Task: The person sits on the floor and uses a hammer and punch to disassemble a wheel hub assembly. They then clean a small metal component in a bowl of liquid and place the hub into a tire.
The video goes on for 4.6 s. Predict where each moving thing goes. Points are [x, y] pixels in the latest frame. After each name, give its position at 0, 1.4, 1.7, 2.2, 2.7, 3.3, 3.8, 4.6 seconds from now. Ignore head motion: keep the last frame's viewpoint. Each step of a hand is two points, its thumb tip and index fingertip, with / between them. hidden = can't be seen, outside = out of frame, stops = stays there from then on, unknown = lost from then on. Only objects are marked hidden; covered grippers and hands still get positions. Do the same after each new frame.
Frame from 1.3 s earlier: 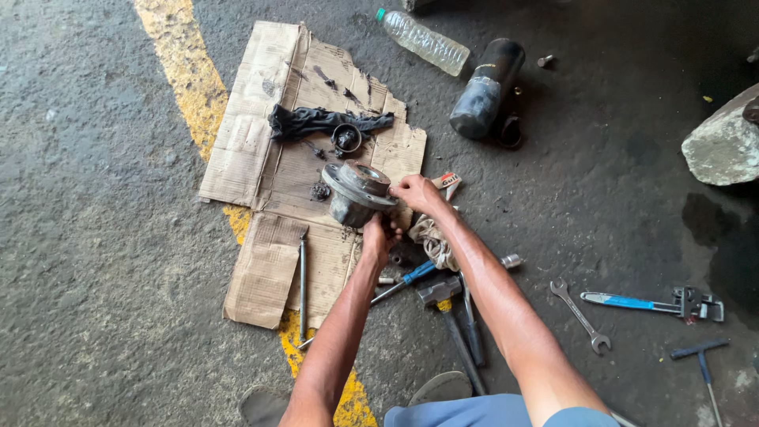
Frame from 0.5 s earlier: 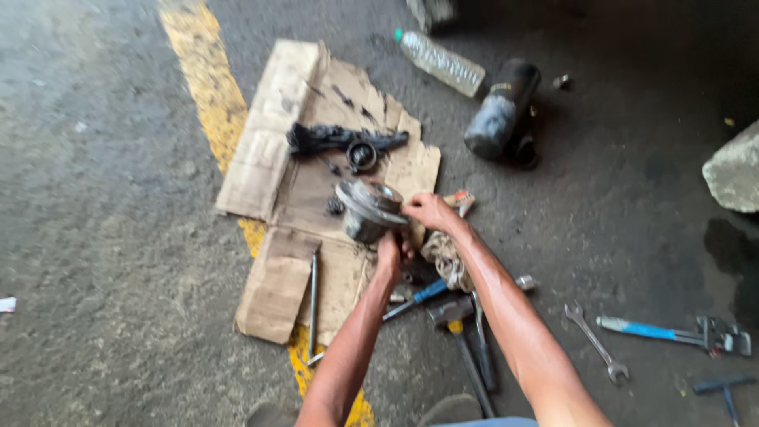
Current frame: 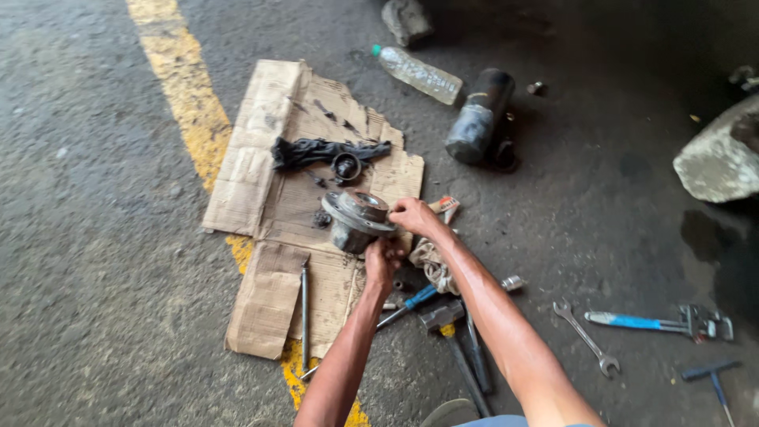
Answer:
metal wheel hub: [358, 221] [356, 221] [356, 221] [356, 221] [355, 219] [356, 220] [358, 224] [338, 208]
left hand: [380, 235]/[390, 239] [379, 236]/[392, 240] [376, 236]/[391, 240] [375, 239]/[388, 238] [375, 238]/[388, 245] [377, 243]/[387, 242] [388, 272]/[375, 261] [356, 265]/[346, 253]
right hand: [392, 217]/[392, 214] [390, 217]/[393, 197] [390, 219]/[393, 198] [392, 218]/[393, 196] [395, 215]/[395, 195] [405, 263]/[410, 263] [408, 231]/[408, 214] [325, 223]/[346, 234]

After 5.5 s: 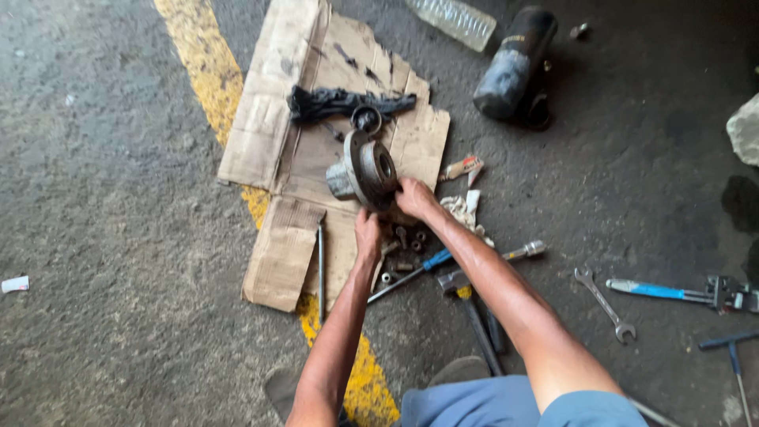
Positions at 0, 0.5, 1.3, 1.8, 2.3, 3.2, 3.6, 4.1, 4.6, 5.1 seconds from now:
metal wheel hub: [363, 170] [361, 150] stops
left hand: [376, 214]/[381, 206] [351, 196]/[355, 195] [354, 185]/[362, 196] [356, 182]/[364, 193] [353, 176]/[358, 187] [352, 180]/[358, 194] [350, 179]/[362, 196] [350, 181]/[357, 196] [355, 186]/[356, 196] [354, 187]/[355, 193]
right hand: [399, 189]/[398, 182] [375, 184]/[376, 193] [377, 180]/[379, 194] [373, 176]/[380, 195] [375, 172]/[380, 193] [376, 177]/[379, 191] [374, 179]/[378, 193] [374, 195]/[373, 191] [372, 189]/[372, 182] [376, 188]/[377, 181]

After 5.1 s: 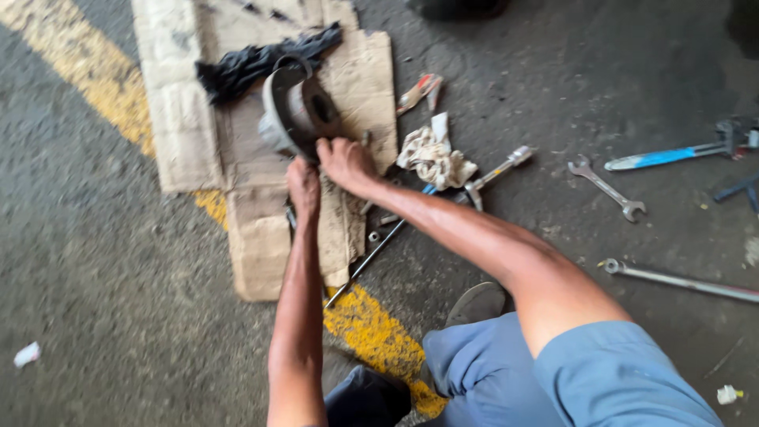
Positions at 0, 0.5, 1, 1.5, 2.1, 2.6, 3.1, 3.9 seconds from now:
metal wheel hub: [296, 114] [298, 116] [326, 155] [323, 155] [324, 155] [324, 158] [331, 155] [330, 153]
ratchet wrench with extension and socket: [473, 190] [473, 190] [473, 190] [473, 190] [473, 190] [473, 190] [473, 190] [489, 206]
stained white rag: [434, 157] [434, 157] [434, 157] [434, 157] [434, 157] [434, 157] [427, 157] [404, 262]
left hand: [306, 159]/[310, 164] [302, 150]/[314, 164] [342, 175]/[358, 184] [338, 177]/[361, 182] [337, 181]/[364, 182] [341, 177]/[355, 194] [335, 187]/[362, 190] [425, 234]/[422, 234]
right hand: [329, 152]/[329, 143] [330, 147]/[329, 143] [350, 156]/[375, 168] [348, 162]/[365, 164] [350, 155]/[376, 172] [346, 160]/[371, 169] [399, 156]/[413, 145] [507, 177]/[498, 169]

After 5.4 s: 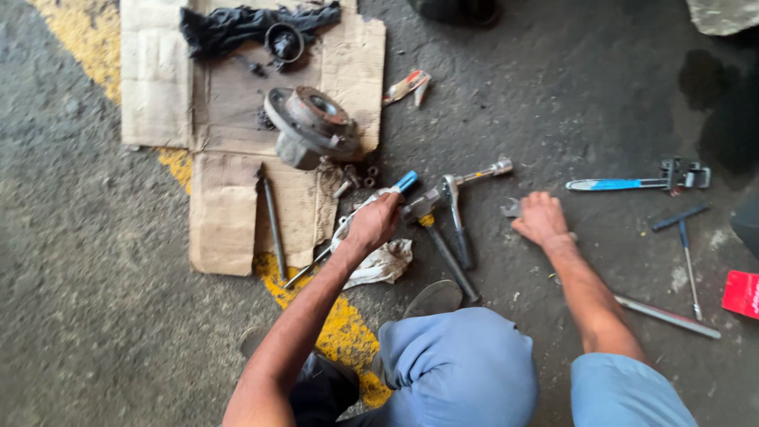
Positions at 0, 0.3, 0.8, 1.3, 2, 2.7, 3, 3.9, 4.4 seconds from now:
ratchet wrench with extension and socket: [453, 199] [453, 199] [454, 192] [384, 166] [386, 168] [395, 137] [408, 120] [392, 74] [395, 79]
silver open-end spanner: [528, 217] [518, 203] [471, 195] [402, 174] [376, 208] [352, 232] [368, 209] [372, 209] [369, 196]
left hand: [399, 210]/[399, 202] [396, 200]/[394, 196] [406, 193]/[402, 186] [390, 167]/[369, 143] [379, 198]/[365, 181] [331, 182]/[327, 174] [346, 169]/[341, 157] [346, 163]/[338, 152] [340, 156]/[342, 151]
right hand: [519, 219]/[529, 205] [505, 198]/[516, 187] [450, 194]/[459, 191] [387, 182]/[392, 170] [387, 174]/[387, 165] [388, 140]/[404, 110] [401, 124]/[413, 83] [371, 68]/[384, 67] [396, 79]/[405, 69]

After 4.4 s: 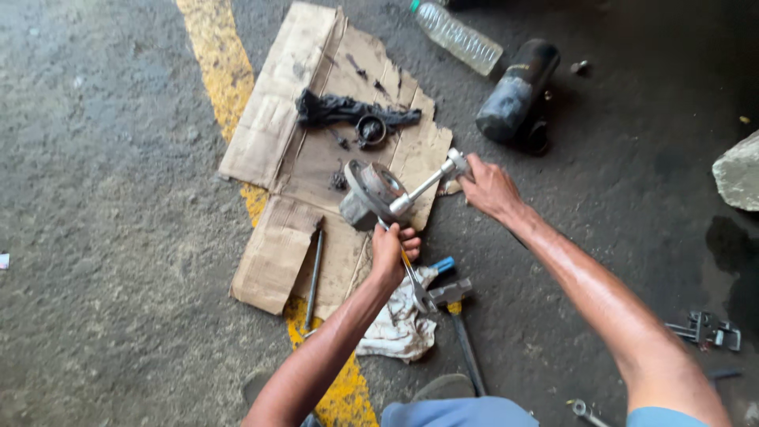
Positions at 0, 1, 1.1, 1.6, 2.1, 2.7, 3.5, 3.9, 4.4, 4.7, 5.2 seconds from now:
ratchet wrench with extension and socket: [467, 176] [464, 164] [464, 166] [445, 143] [410, 125] [461, 150] [457, 157] [439, 141] [414, 119] [443, 153] [451, 154]
silver open-end spanner: [408, 267] [393, 253] [395, 255] [411, 270] [412, 264] [419, 261] [406, 266] [400, 270] [393, 270] [396, 258] [390, 257]
left hand: [395, 225]/[396, 221] [387, 218]/[391, 219] [389, 220]/[394, 222] [401, 229]/[400, 222] [402, 220]/[401, 214] [402, 219]/[399, 215] [392, 219]/[389, 211] [389, 221]/[387, 213] [388, 223]/[386, 220] [385, 217]/[382, 217] [382, 212]/[379, 208]
right hand: [463, 176]/[472, 170] [491, 186]/[471, 190] [494, 190]/[466, 195] [447, 120]/[449, 126] [399, 115]/[395, 101] [459, 139]/[462, 126] [498, 152]/[478, 154] [458, 129]/[453, 133] [402, 113]/[401, 101] [439, 128]/[445, 122] [494, 157]/[475, 159]

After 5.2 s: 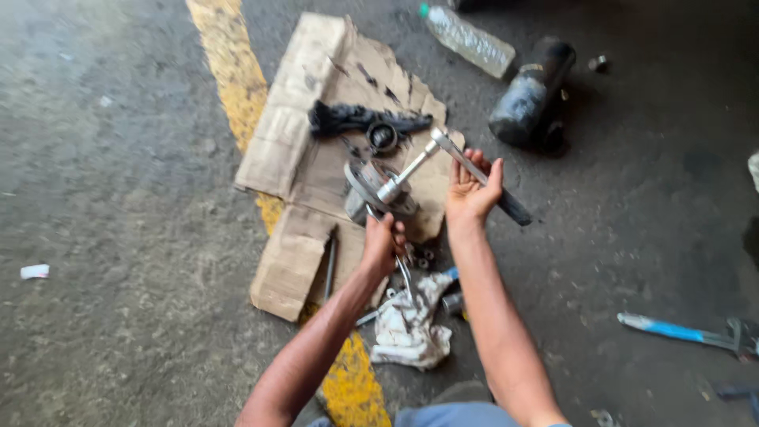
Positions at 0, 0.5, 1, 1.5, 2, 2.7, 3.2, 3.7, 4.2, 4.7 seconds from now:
ratchet wrench with extension and socket: [460, 157] [453, 147] [456, 136] [458, 154] [465, 151] [458, 152] [462, 155] [476, 171] stops
silver open-end spanner: [400, 261] [398, 278] [399, 263] [401, 280] [407, 264] [404, 277] [402, 261] [400, 275] [391, 281] [398, 275]
left hand: [392, 216]/[389, 212] [398, 229]/[396, 223] [391, 216]/[389, 214] [401, 232]/[400, 228] [398, 221]/[394, 222] [403, 232]/[401, 227] [397, 217]/[392, 215] [394, 229]/[393, 229] [385, 241]/[375, 230] [394, 222]/[395, 222]
right hand: [504, 158]/[485, 160] [426, 125]/[428, 122] [489, 141]/[474, 128] [436, 130]/[440, 132] [458, 138]/[462, 129] [432, 126]/[433, 124] [504, 166]/[485, 153] [514, 184]/[489, 174] [512, 184]/[490, 174] [512, 179]/[496, 178]

